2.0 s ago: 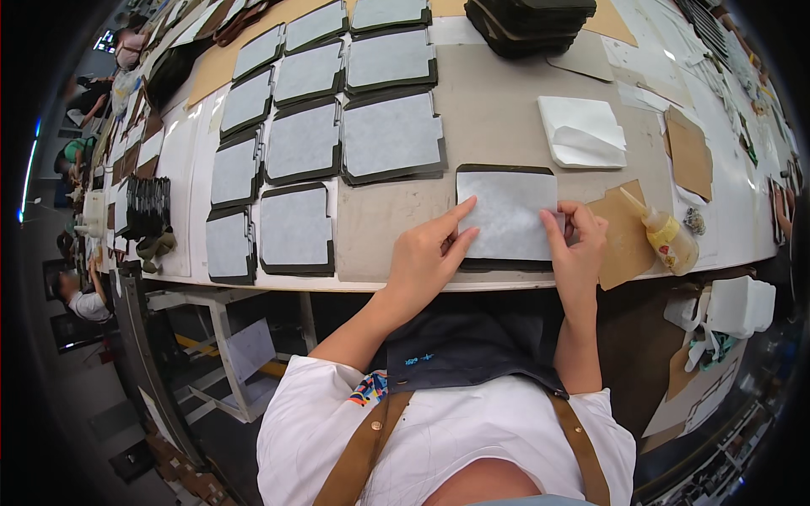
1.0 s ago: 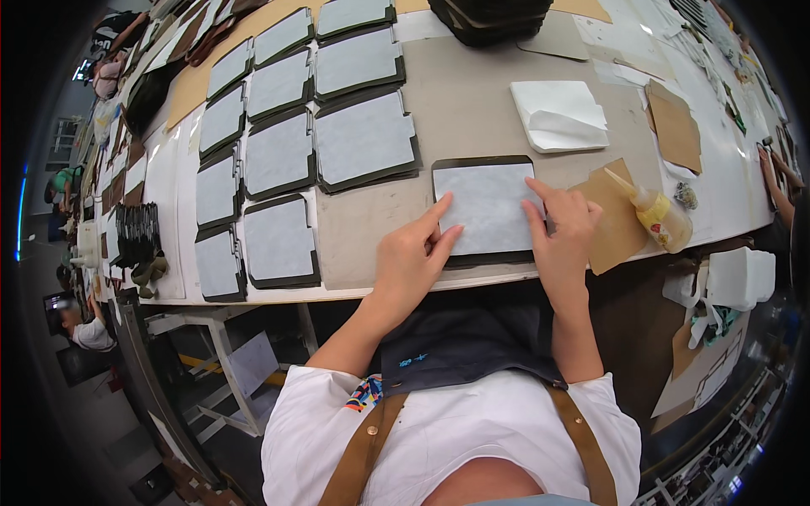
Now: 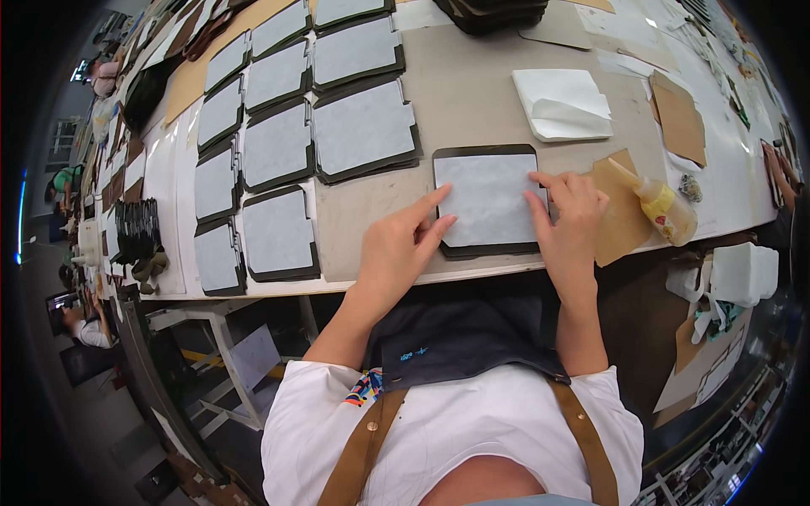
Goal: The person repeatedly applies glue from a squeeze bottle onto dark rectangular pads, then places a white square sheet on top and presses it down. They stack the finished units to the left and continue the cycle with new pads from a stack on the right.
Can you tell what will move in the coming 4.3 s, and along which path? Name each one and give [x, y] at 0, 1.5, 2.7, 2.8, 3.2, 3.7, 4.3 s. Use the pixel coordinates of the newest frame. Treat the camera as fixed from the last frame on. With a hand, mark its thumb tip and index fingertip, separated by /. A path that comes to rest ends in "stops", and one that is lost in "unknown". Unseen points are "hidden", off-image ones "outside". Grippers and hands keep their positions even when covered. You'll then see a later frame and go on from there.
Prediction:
white square sheet: [487, 200] [485, 193] [491, 194] [483, 211] [409, 186] [267, 133] [262, 51]
dark rectangular pad: [487, 200] [487, 200] [491, 196] [482, 213] [410, 187] [270, 135] [264, 52]
left hand: [446, 222]/[444, 188] [474, 298]/[476, 217] [417, 235]/[431, 231] [421, 214]/[438, 213] [364, 181]/[365, 181] [234, 138]/[243, 136] [236, 58]/[244, 58]
right hand: [532, 197]/[535, 178] [490, 286]/[517, 208] [511, 248]/[516, 244] [504, 263]/[508, 258] [520, 254]/[525, 241] [547, 232]/[551, 222] [566, 225]/[562, 218]

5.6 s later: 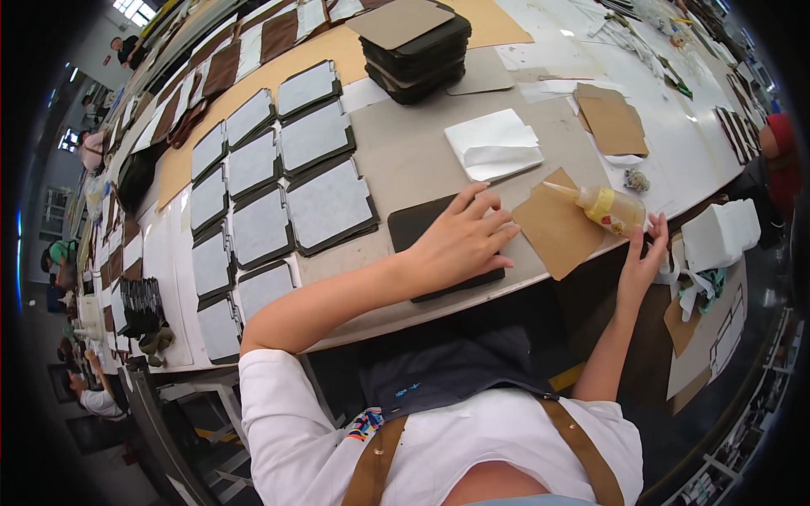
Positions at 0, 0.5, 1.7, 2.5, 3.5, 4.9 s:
glue squeeze bottle with yellow band: [611, 209] [642, 209] [549, 225] [551, 224] [514, 234] [462, 195]
left hand: [506, 260]/[509, 229] [518, 263]/[521, 227] [372, 276]/[377, 267] unknown
right hand: [638, 227]/[658, 214] [660, 224]/[657, 214] [547, 237]/[588, 202] [552, 231]/[590, 200] [506, 250]/[555, 207] [465, 202]/[476, 143]

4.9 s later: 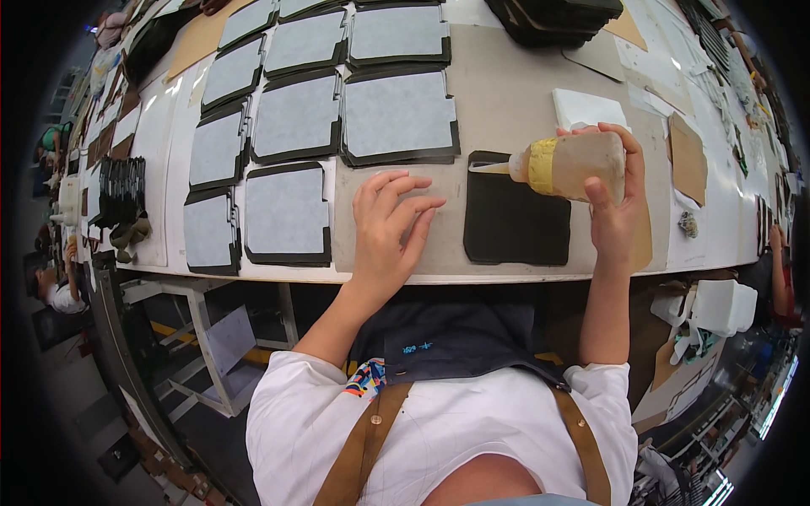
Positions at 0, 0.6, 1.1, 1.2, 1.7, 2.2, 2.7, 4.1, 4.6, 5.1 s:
glue squeeze bottle with yellow band: [568, 167] [565, 220] [661, 189] [659, 183] [645, 175] [645, 198] [650, 211] [649, 284] [613, 319] [577, 322]
left hand: [427, 213]/[435, 204] [423, 211]/[435, 202] [418, 219]/[430, 209] [420, 228]/[434, 217] [418, 227]/[432, 217] [420, 228]/[432, 217] [418, 227]/[432, 217] [411, 223]/[425, 212] [417, 223]/[427, 213] [418, 222]/[429, 212]
right hand: [587, 182]/[602, 124] [589, 237]/[585, 162] [701, 207]/[683, 161] [693, 203]/[683, 155] [672, 190]/[671, 148] [671, 222]/[673, 161] [670, 239]/[678, 172] [680, 316]/[672, 264] [608, 359]/[655, 317] [545, 371]/[629, 325]

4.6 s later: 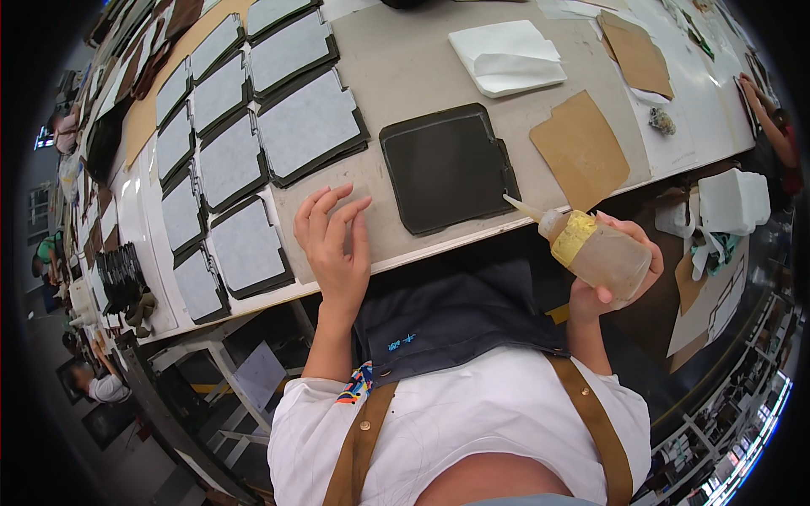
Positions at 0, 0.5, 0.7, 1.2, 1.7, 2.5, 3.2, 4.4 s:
glue squeeze bottle with yellow band: [595, 252] [548, 267] [514, 273] [647, 184] [644, 171] stops
white square sheet: hidden hidden hidden hidden [514, 53] [617, 19] [593, 78] [459, 170]
left hand: [360, 216]/[365, 203] [360, 215]/[366, 202] [361, 216]/[366, 203] [359, 217]/[364, 202] [474, 125]/[482, 96] [512, 100]/[505, 75] [467, 50]/[520, 65] [418, 199]/[392, 144]
right hand: [597, 299]/[649, 236] [526, 330]/[611, 255] [492, 339]/[573, 260] [686, 225]/[673, 180] [658, 161]/[685, 144] [617, 57]/[629, 54] [563, 137]/[583, 131] [506, 154]/[510, 152]

